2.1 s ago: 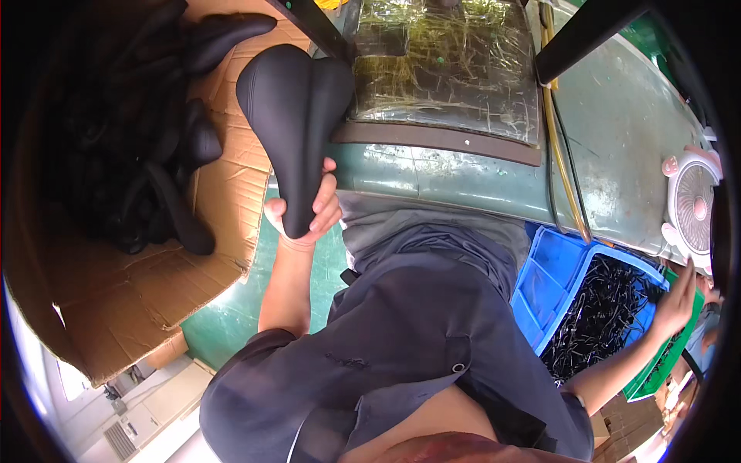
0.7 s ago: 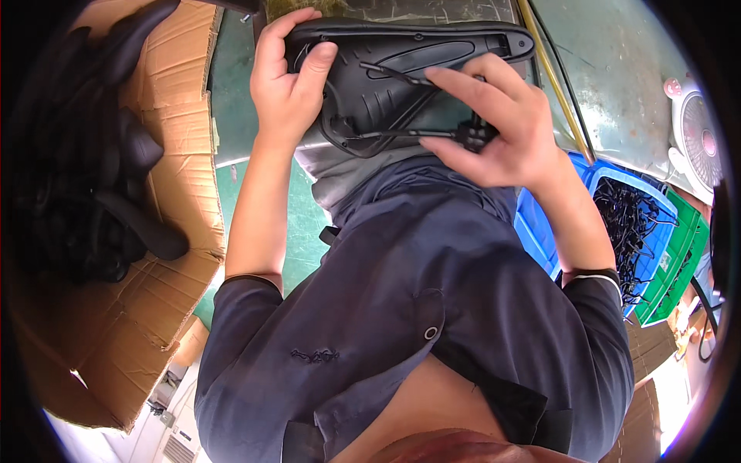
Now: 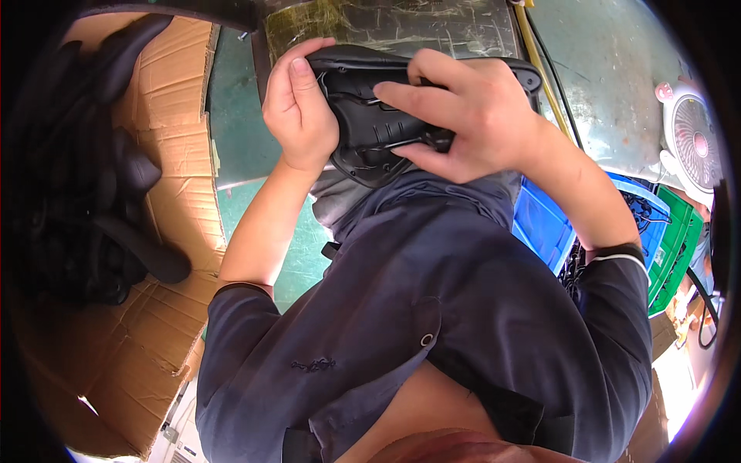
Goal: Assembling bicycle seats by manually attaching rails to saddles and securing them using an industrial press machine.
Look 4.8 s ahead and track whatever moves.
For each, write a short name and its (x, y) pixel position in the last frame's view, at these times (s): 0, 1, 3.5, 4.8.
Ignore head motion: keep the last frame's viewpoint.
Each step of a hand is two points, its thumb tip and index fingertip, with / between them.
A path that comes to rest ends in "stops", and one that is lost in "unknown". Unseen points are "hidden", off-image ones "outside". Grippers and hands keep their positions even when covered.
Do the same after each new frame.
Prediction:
black bicycle saddle: (388, 110) outside hidden hidden
black metal saddle rail with clamp: (417, 119) outside hidden hidden
left hand: (296, 58)/(320, 43) outside unknown
right hand: (415, 145)/(387, 100) outside unknown

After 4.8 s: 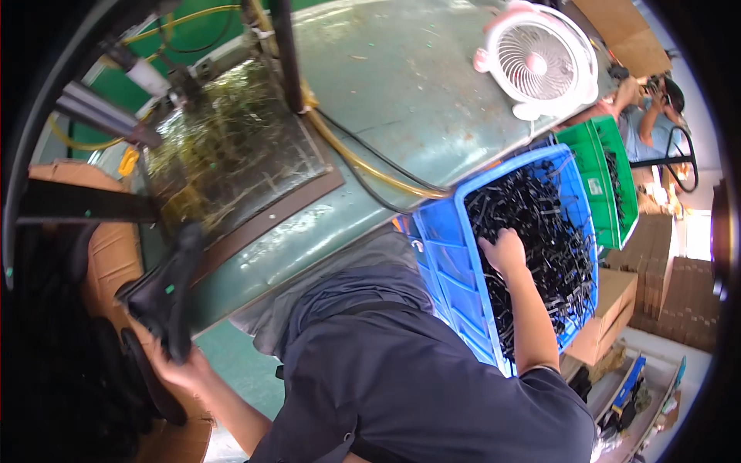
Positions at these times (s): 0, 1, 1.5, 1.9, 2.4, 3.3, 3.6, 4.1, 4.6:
black bicycle saddle: (168, 295) (230, 257) (238, 239) (236, 243) (250, 237) (256, 247) (266, 251) (230, 214) (215, 173)
black metal saddle rail with clamp: hidden hidden (445, 115) (432, 119) (424, 109) (276, 247) (274, 252) (214, 167) (200, 139)
left hand: (155, 341)/(148, 325) (174, 262)/(157, 241) (186, 255)/(165, 239) (178, 260)/(171, 238) (187, 251)/(183, 231) (195, 250)/(198, 231) (204, 250)/(207, 234) (228, 230)/(212, 222) (204, 178)/(199, 185)
right hand: (480, 242)/(498, 241) (503, 247)/(515, 246) (456, 127)/(444, 132) (461, 124)/(420, 101) (424, 140)/(400, 97) (281, 273)/(246, 242) (280, 280)/(243, 253) (237, 201)/(207, 142) (225, 161)/(223, 140)

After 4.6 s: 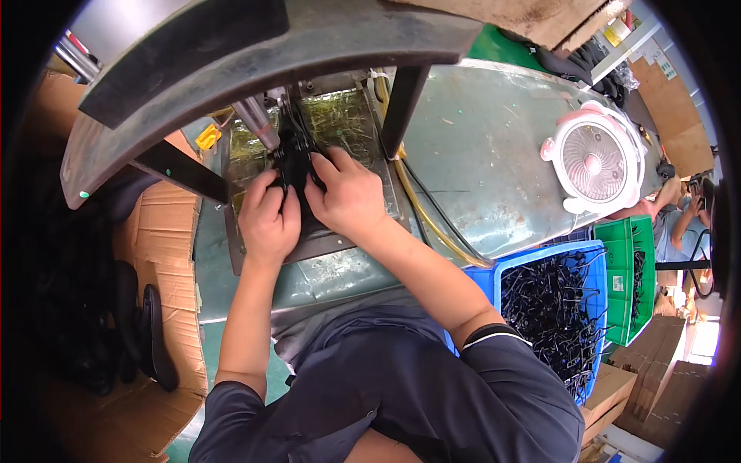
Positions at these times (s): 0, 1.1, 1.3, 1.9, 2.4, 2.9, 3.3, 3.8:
black bicycle saddle: (299, 185) (519, 178) (504, 115) hidden hidden hidden hidden hidden
black metal saddle rail with clamp: (294, 150) (474, 162) (491, 135) hidden hidden hidden hidden hidden
black bicycle saddle: (155, 338) (155, 338) (155, 338) (157, 282) (230, 285) (294, 247) (292, 255) (318, 253)
black metal saddle rail with clamp: hidden hidden hidden hidden hidden (566, 304) (519, 168) (502, 193)
left hand: (287, 186)/(280, 190) (283, 268)/(283, 236) (167, 295)/(156, 272) (133, 333)/(99, 293) (164, 313)/(134, 266) (309, 252)/(316, 222) (263, 235)/(244, 206) (280, 234)/(262, 213)
right hand: (312, 178)/(316, 160) (465, 186)/(483, 175) (502, 145)/(502, 140) (549, 281)/(565, 279) (540, 310)/(547, 310) (574, 297)/(570, 299) (544, 198)/(534, 197) (513, 200)/(491, 171)

